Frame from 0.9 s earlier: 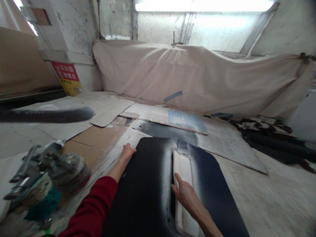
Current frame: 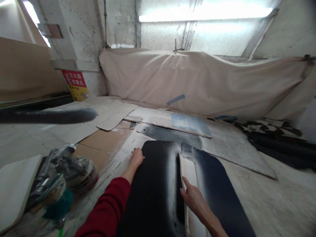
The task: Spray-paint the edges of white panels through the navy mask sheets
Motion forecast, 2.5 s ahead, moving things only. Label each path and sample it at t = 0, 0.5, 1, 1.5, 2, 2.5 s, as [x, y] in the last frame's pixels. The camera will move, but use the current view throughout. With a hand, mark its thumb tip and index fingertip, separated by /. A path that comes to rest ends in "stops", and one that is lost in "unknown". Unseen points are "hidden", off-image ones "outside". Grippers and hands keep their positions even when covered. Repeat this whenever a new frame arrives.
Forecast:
right hand: [184, 189]/[183, 178] [184, 189]/[183, 178] [181, 189]/[181, 178] [176, 189]/[177, 179] [176, 190]/[178, 179] [181, 192]/[178, 185]

